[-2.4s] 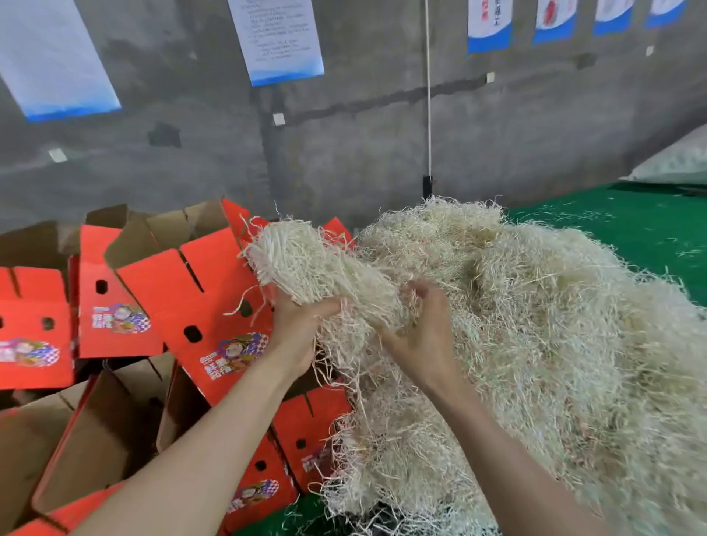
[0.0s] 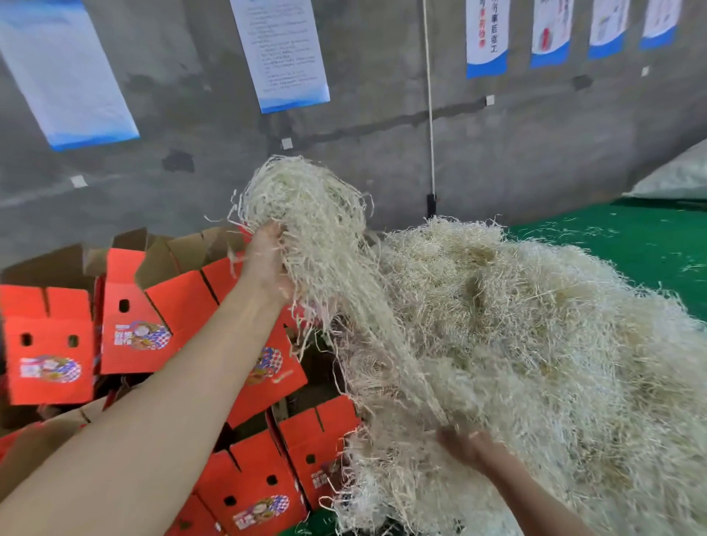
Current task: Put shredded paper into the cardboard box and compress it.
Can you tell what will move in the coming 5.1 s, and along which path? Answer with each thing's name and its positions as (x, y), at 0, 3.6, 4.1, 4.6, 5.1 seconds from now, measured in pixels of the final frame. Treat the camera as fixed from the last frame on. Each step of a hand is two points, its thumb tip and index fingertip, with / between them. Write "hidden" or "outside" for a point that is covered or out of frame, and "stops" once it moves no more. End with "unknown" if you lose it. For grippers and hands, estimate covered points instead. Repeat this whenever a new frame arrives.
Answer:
clump of shredded paper: (307, 227) hidden outside outside outside
right hand: (435, 437)/(441, 425) (274, 278)/(257, 294) (147, 515)/outside outside outside

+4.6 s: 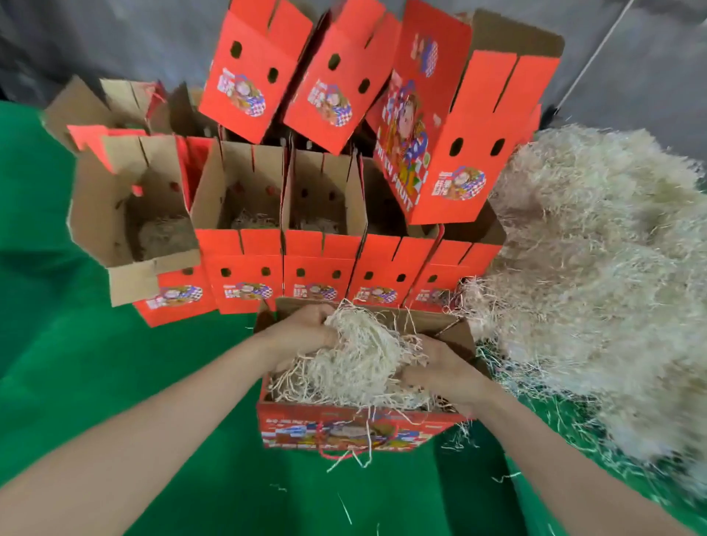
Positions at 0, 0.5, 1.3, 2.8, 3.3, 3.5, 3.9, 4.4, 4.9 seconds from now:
clump of shredded paper: (351, 362) (370, 367) (361, 360) (370, 360) (369, 366) (372, 360) (369, 358) (382, 359) (373, 366)
left hand: (340, 344)/(335, 314) (359, 365)/(368, 331) (366, 345)/(323, 319) (355, 341)/(341, 329) (368, 361)/(356, 329) (331, 334)/(336, 314) (354, 360)/(346, 327) (355, 341)/(350, 322) (326, 360)/(311, 316)
right hand: (391, 383)/(394, 337) (384, 362)/(391, 350) (381, 355)/(399, 334) (438, 359)/(437, 341) (378, 371)/(386, 349) (419, 363)/(420, 350) (390, 370)/(392, 352) (407, 376)/(405, 337) (419, 360)/(413, 341)

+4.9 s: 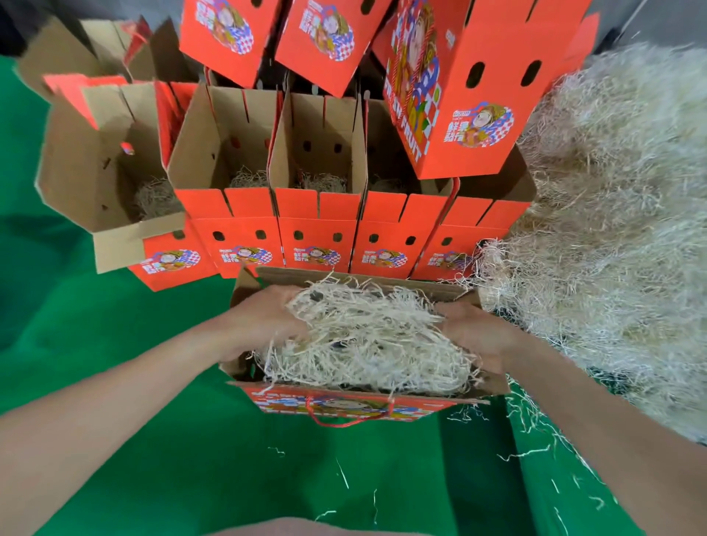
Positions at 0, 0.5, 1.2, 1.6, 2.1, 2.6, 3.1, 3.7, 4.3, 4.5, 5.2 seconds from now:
clump of shredded paper: (367, 340) (365, 337) (370, 342) (369, 345) (361, 345) (359, 357) (345, 359) (349, 355) (341, 356) stops
left hand: (312, 334)/(301, 285) (352, 353)/(337, 321) (366, 359)/(353, 323) (327, 351)/(307, 311) (309, 332)/(313, 311) unknown
right hand: (418, 336)/(415, 313) (397, 349)/(392, 336) (383, 353)/(370, 343) (440, 340)/(418, 316) (386, 337)/(399, 329) (373, 344)/(381, 344) (361, 363)/(369, 357) (387, 406)/(378, 392) (380, 368)/(364, 367) (380, 370)/(346, 362) (378, 364)/(356, 364)

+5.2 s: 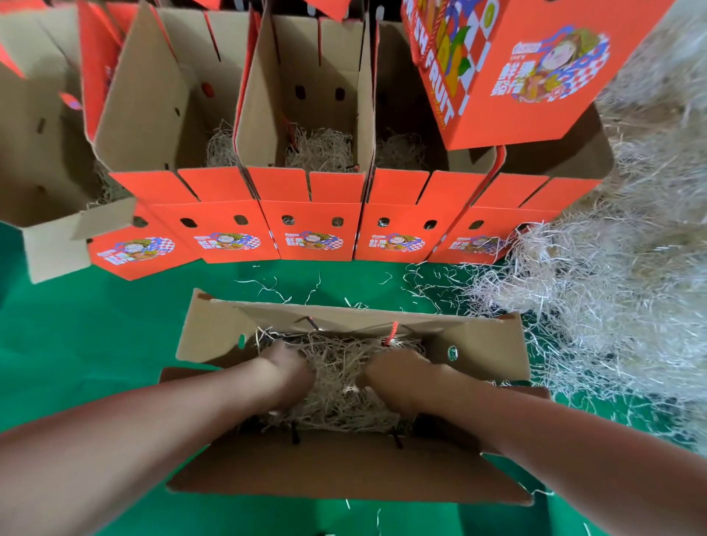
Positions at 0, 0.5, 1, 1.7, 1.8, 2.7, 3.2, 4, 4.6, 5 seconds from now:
clump of shredded paper: (337, 381) (337, 385) (349, 381) (343, 405) (343, 405) (330, 385) (243, 304) outside outside outside
red cardboard fruit box: (351, 398) (351, 398) (351, 398) (351, 398) (351, 398) (345, 385) (261, 306) outside outside outside
left hand: (296, 376)/(300, 367) (272, 360)/(281, 349) (314, 375)/(313, 373) (319, 383)/(288, 386) (312, 368)/(293, 366) (141, 361)/(174, 304) outside outside outside outside
right hand: (386, 380)/(360, 376) (401, 376)/(389, 361) (387, 414)/(380, 400) (401, 393)/(395, 387) (395, 386)/(379, 365) (454, 303)/(456, 304) (413, 219)/(435, 247) outside outside unknown

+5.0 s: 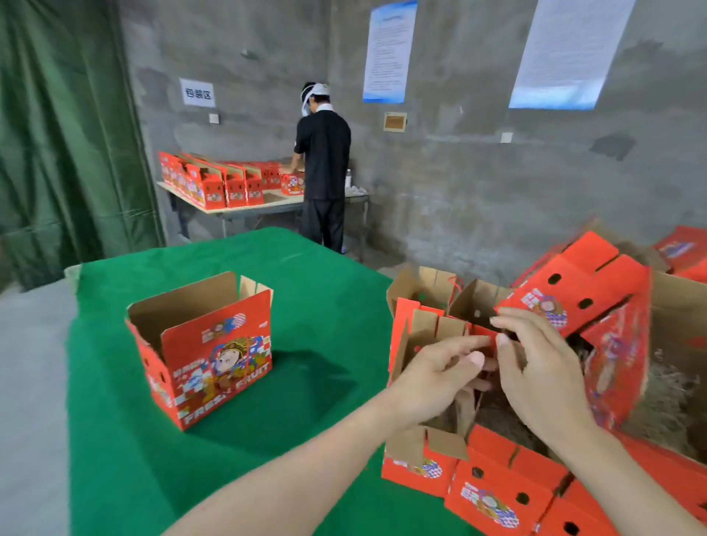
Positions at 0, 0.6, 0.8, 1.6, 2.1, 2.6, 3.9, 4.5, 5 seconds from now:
red cardboard fruit box: (204, 348) (185, 332) (184, 350) outside outside hidden hidden hidden hidden
left hand: (477, 356)/(491, 344) (183, 339)/(183, 343) (253, 353)/(245, 356) (414, 438)/(428, 413) outside outside unknown
right hand: (504, 335)/(492, 327) (272, 356)/(264, 346) (280, 358)/(295, 360) outside outside outside outside unknown

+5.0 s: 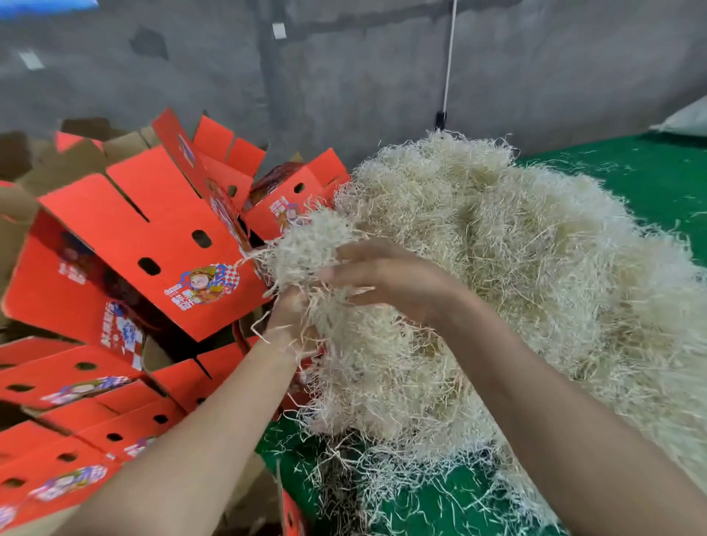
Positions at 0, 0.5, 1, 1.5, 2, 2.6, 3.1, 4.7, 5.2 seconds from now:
clump of shredded paper: (315, 254) (316, 272) (293, 255) (271, 217) (261, 204) (298, 218) (243, 153) (306, 129) hidden
right hand: (318, 277)/(324, 260) (382, 307)/(376, 281) (343, 278)/(352, 237) (442, 349)/(440, 308) (349, 304)/(341, 273) (369, 321)/(368, 306) (434, 352)/(442, 335) (376, 274)/(408, 205) (195, 364)/(187, 359)

